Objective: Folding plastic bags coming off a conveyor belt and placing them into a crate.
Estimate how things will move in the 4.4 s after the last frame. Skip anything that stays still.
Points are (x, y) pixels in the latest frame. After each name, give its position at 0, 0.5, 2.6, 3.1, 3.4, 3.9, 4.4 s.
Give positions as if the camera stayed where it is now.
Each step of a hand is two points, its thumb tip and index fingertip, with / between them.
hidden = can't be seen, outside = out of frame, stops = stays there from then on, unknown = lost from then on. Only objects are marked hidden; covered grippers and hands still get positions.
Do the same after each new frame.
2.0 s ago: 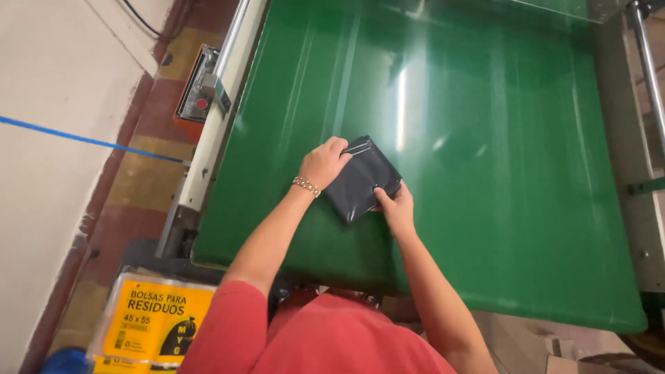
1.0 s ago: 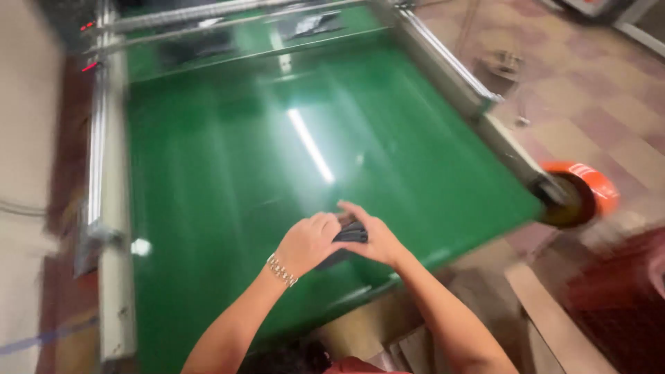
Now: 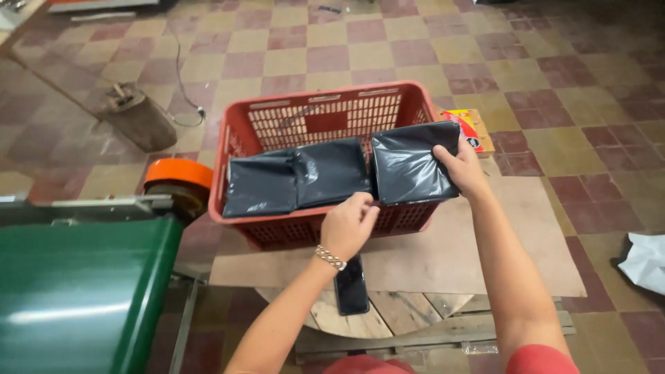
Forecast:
left hand: (377, 210)/(373, 203) (434, 209)/(440, 192) outside outside outside outside outside
right hand: (432, 149)/(436, 138) (411, 153)/(408, 130) unknown

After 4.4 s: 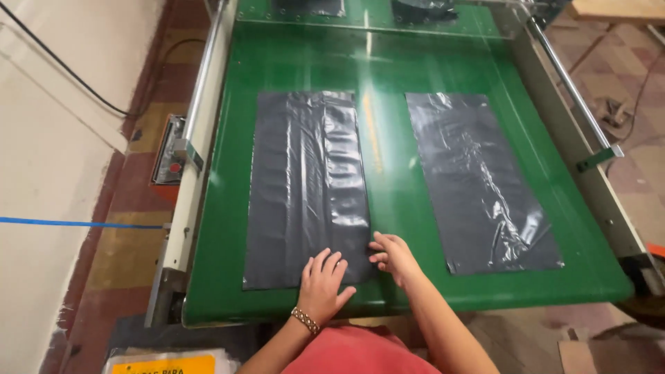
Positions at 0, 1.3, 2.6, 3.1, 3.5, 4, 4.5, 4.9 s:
black plastic bag: (308, 187) (306, 187) (311, 191) (313, 194) (309, 203) (310, 211) (310, 221) (326, 216)
left hand: (353, 288)/(344, 263) (336, 280)/(327, 254) (264, 142)/(257, 144) (287, 156)/(287, 161) (234, 165)/(265, 172) (263, 214)/(246, 194) (298, 259)/(290, 259) (305, 202)/(300, 205)
right hand: (375, 234)/(373, 240) (362, 260)/(361, 253) (348, 140)/(356, 134) (340, 145)/(343, 137) (359, 197)/(353, 188) (360, 222)/(352, 216) (302, 261)/(295, 246) (341, 224)/(338, 224)

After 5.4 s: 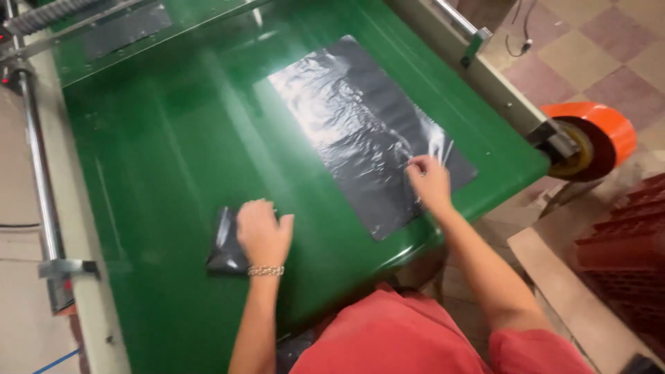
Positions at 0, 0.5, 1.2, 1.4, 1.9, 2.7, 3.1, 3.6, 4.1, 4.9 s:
black plastic bag: (369, 135) (364, 132) (371, 130) (374, 152) (359, 169) (359, 173) (366, 185) (370, 177) (380, 190) (399, 167)
left hand: (287, 218)/(270, 207) (428, 228)/(413, 200) (383, 217)/(382, 215) (374, 234)/(372, 232) (301, 141)/(294, 142) (297, 168)/(325, 162) (299, 199)/(305, 196) (357, 221)/(354, 222) (384, 193)/(384, 199) (374, 166)/(365, 166)
right hand: (404, 170)/(406, 167) (428, 153)/(451, 144) (444, 137)/(440, 132) (462, 164)/(446, 167) (396, 114)/(391, 112) (368, 122)/(360, 110) (413, 168)/(407, 166) (401, 199)/(378, 183) (395, 220)/(388, 218) (414, 175)/(414, 171)

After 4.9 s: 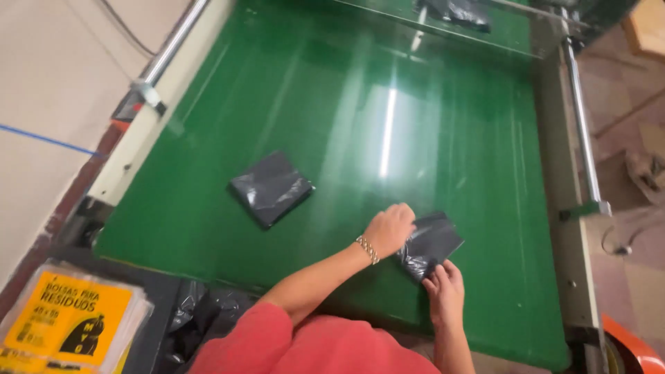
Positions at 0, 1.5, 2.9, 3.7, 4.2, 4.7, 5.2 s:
black plastic bag: (271, 189) (298, 232) outside outside outside hidden hidden
black plastic bag: (429, 245) (304, 225) outside outside outside hidden hidden
black plastic bag: hidden hidden hidden hidden (302, 97) (302, 97) (230, 147)
left hand: (413, 227)/(405, 221) (299, 221)/(294, 208) outside outside outside (247, 224)/(247, 206) (269, 156)/(256, 140)
right hand: (436, 263)/(439, 260) (311, 235)/(319, 208) outside outside outside (299, 291)/(301, 282) (256, 253)/(266, 224)

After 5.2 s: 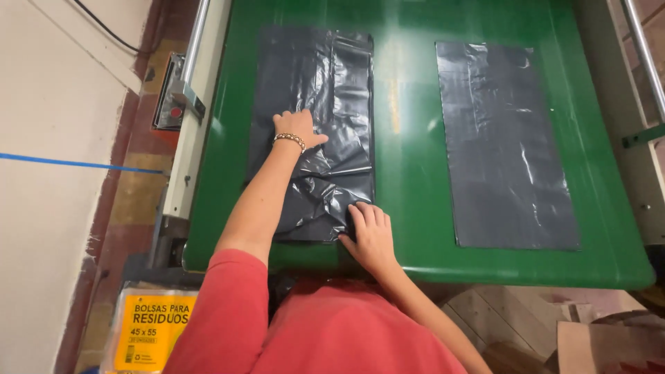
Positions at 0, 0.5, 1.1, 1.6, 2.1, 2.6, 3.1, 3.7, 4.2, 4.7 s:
black plastic bag: (314, 135) (311, 124) (316, 129) (314, 133) (310, 133) (325, 157) (325, 128) (327, 127) (318, 138) (321, 151)
left hand: (326, 136)/(307, 122) (325, 230)/(319, 206) (322, 201)/(311, 193) (346, 180)/(332, 148) (307, 238)/(308, 202) (266, 214)/(270, 207) (286, 80)/(279, 75) (303, 90)/(292, 84) (241, 106)/(275, 119) (322, 149)/(314, 125)
right hand: (345, 236)/(351, 207) (362, 214)/(366, 205) (384, 213)/(381, 201) (366, 178)/(369, 189) (369, 200)/(375, 173) (400, 231)/(387, 223) (377, 111)/(382, 114) (364, 97)/(373, 85) (373, 153)/(368, 144) (325, 158)/(328, 132)

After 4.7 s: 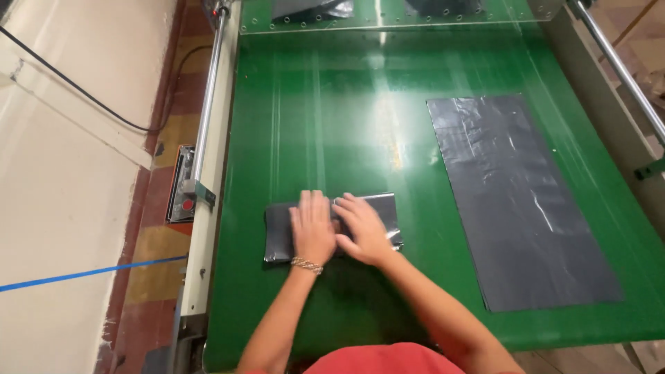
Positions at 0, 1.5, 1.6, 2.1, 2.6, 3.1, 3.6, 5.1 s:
black plastic bag: (332, 229) (348, 239) stops
black plastic bag: (514, 199) (514, 199) (514, 199) (505, 194) (516, 217) (473, 219) (469, 219) (498, 258)
left hand: (332, 220)/(321, 199) (333, 235)/(319, 233) (343, 238)/(332, 222) (528, 330)/(510, 282) (482, 311)/(475, 308) (444, 170)/(430, 165) (444, 173)/(435, 158) (506, 274)/(495, 272)
right hand: (337, 236)/(337, 209) (418, 270)/(411, 262) (486, 268)/(487, 257) (571, 273)/(586, 276) (646, 305)/(608, 297) (531, 187)/(536, 188) (504, 177)/(515, 164) (489, 303)/(483, 287)

